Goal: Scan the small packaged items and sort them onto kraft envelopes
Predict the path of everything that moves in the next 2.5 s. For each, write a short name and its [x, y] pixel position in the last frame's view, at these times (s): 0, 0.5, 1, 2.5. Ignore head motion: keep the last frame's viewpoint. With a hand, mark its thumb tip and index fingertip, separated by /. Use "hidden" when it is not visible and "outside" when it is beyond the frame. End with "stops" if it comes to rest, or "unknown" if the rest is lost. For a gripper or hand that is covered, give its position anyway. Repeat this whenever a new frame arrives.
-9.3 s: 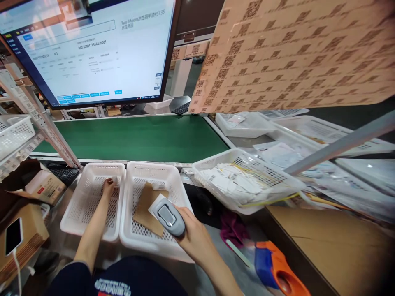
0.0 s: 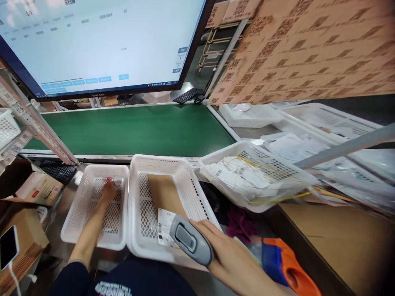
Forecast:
gray barcode scanner: [191, 240] [169, 224] [189, 236] [180, 217]
white shipping label: [166, 228] [171, 224] [177, 220] [190, 244]
small white product box: hidden [149, 200] [154, 216] [154, 216]
small red nail polish pack: [109, 180] [109, 180] hidden [125, 176]
right hand: [212, 253]/[183, 225] [191, 236]/[169, 204] [217, 252]/[188, 215] [196, 227]/[175, 200]

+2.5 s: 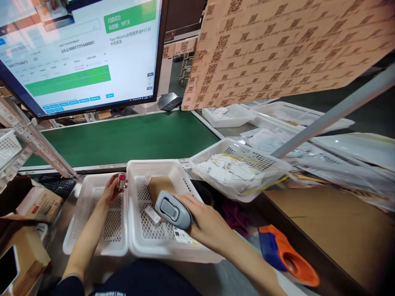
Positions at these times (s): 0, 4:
gray barcode scanner: [173, 210] [239, 240]
left hand: [120, 177]/[122, 176] [140, 191]/[140, 191]
right hand: [187, 217]/[167, 196] [222, 247]/[204, 218]

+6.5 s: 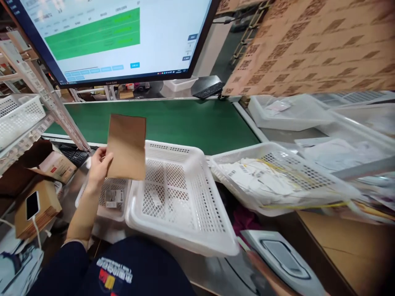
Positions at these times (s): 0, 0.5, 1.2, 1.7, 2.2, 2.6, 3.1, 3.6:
gray barcode scanner: hidden hidden [183, 210] [196, 221] [210, 231] [202, 211] [233, 247] [242, 251]
kraft envelope: [127, 147] [175, 197] stops
white shipping label: [115, 198] [117, 195] [150, 160] [152, 184] stops
small clear nail polish box: hidden hidden hidden hidden [113, 180] [141, 162] [159, 189] [154, 194]
left hand: [113, 154]/[112, 152] [125, 187]/[122, 187] [139, 154]/[137, 154] [131, 170]/[129, 161] [121, 180]/[116, 178] [135, 157]/[142, 158] [147, 173]/[151, 170] [118, 199]/[114, 196]

